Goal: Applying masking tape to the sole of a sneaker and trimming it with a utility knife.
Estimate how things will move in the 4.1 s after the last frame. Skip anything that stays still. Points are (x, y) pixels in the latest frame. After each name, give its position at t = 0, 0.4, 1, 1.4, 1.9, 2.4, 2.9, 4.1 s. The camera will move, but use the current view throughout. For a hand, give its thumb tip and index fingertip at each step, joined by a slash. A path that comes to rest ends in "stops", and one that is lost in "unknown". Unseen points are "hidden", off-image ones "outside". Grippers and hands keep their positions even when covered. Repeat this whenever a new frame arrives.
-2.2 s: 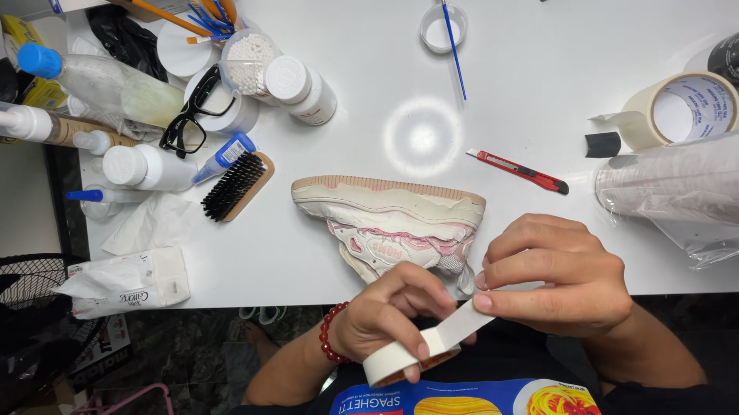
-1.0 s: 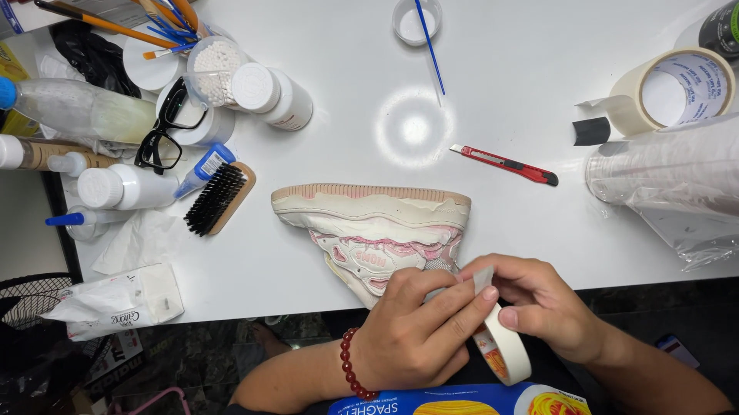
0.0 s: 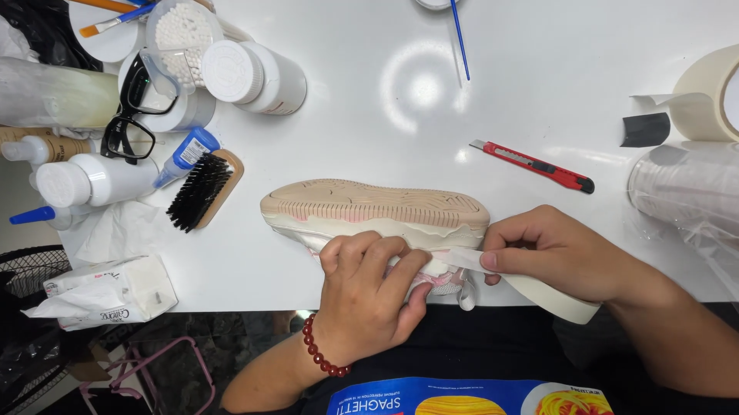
narrow masking tape roll: (551, 294) (547, 290) (553, 310) (552, 307) (548, 311) (545, 319) (537, 318) (539, 321)
left hand: (427, 288)/(424, 254) (422, 286)/(423, 255) (423, 286)/(422, 260) (427, 288)/(428, 269) stops
right hand: (487, 261)/(488, 279) (493, 258)/(490, 274) (494, 272)/(497, 289) (479, 271)/(475, 288) (465, 277)/(470, 298) (459, 283)/(476, 301) (463, 270)/(477, 284) (457, 274)/(488, 293)

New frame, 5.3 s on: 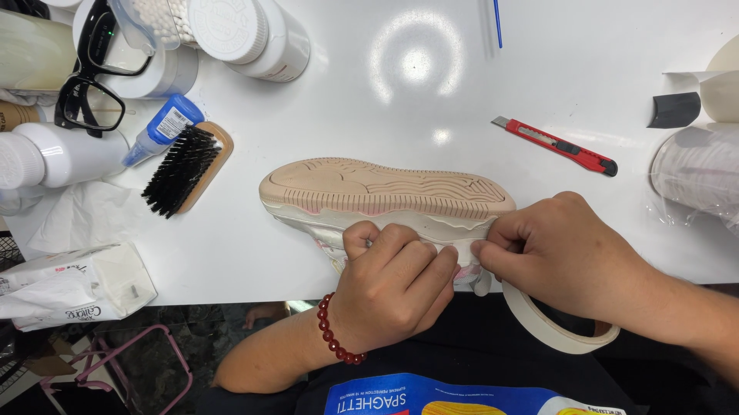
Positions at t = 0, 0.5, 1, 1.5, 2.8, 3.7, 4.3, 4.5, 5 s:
narrow masking tape roll: (560, 314) (568, 313) (574, 315) (588, 308) (579, 309) (543, 286) (528, 291) (525, 288) (519, 285)
left hand: (450, 268)/(452, 251) (450, 271)/(453, 255) (447, 276)/(448, 266) (457, 276)/(461, 252) (452, 266)/(461, 253) (453, 273)/(460, 256) (443, 274)/(455, 253) (442, 273)/(453, 250) (442, 275)/(448, 254)
right hand: (472, 252)/(498, 268) (473, 260)/(499, 271) (475, 261)/(513, 282) (479, 262)/(513, 291) (496, 274)/(498, 283) (543, 318)/(484, 266) (529, 315)/(474, 261) (527, 313)/(475, 255) (512, 309)/(480, 252)

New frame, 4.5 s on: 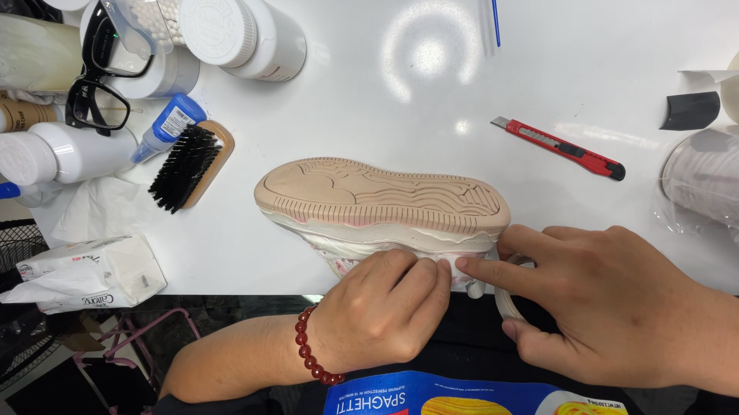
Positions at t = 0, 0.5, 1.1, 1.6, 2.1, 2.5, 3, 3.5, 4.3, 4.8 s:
white and pink sneaker: (383, 225) (382, 224) (379, 226) (379, 227) (385, 217) (386, 216) (385, 216) (386, 217) (390, 216) (403, 229)
narrow masking tape roll: (520, 300) (514, 296) (505, 297) (501, 301) (509, 299) (516, 299) (541, 303) (542, 295) stops
left hand: (430, 282)/(440, 260) (430, 285)/(436, 264) (430, 290)/(430, 275) (427, 287)/(429, 266) (426, 280)/(437, 245) (431, 285)/(450, 250) (447, 291)/(456, 253) (447, 289)/(452, 249) (449, 292)/(456, 253) (461, 322)/(451, 248)
right hand: (519, 326)/(471, 262) (505, 320)/(476, 259) (488, 326)/(472, 266) (484, 331)/(472, 262) (495, 325)/(480, 253) (493, 315)/(479, 248) (517, 294)/(486, 254) (517, 295)/(489, 254) (513, 295)/(490, 248) (512, 289)/(486, 249)

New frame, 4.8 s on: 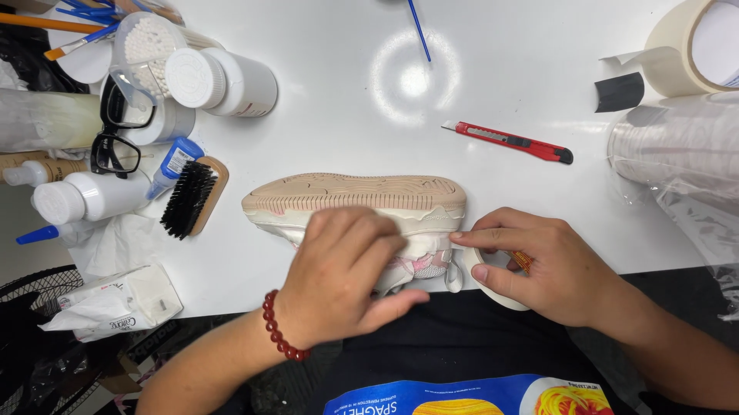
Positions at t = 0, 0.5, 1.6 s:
white and pink sneaker: (361, 222) (376, 234) (367, 346)
narrow masking tape roll: (502, 272) (508, 271) (502, 410)
left hand: (423, 300)/(406, 234) (415, 251)/(435, 169) (348, 364)/(417, 262)
right hand: (478, 270)/(451, 236) (484, 273)/(462, 236) outside/(424, 363)

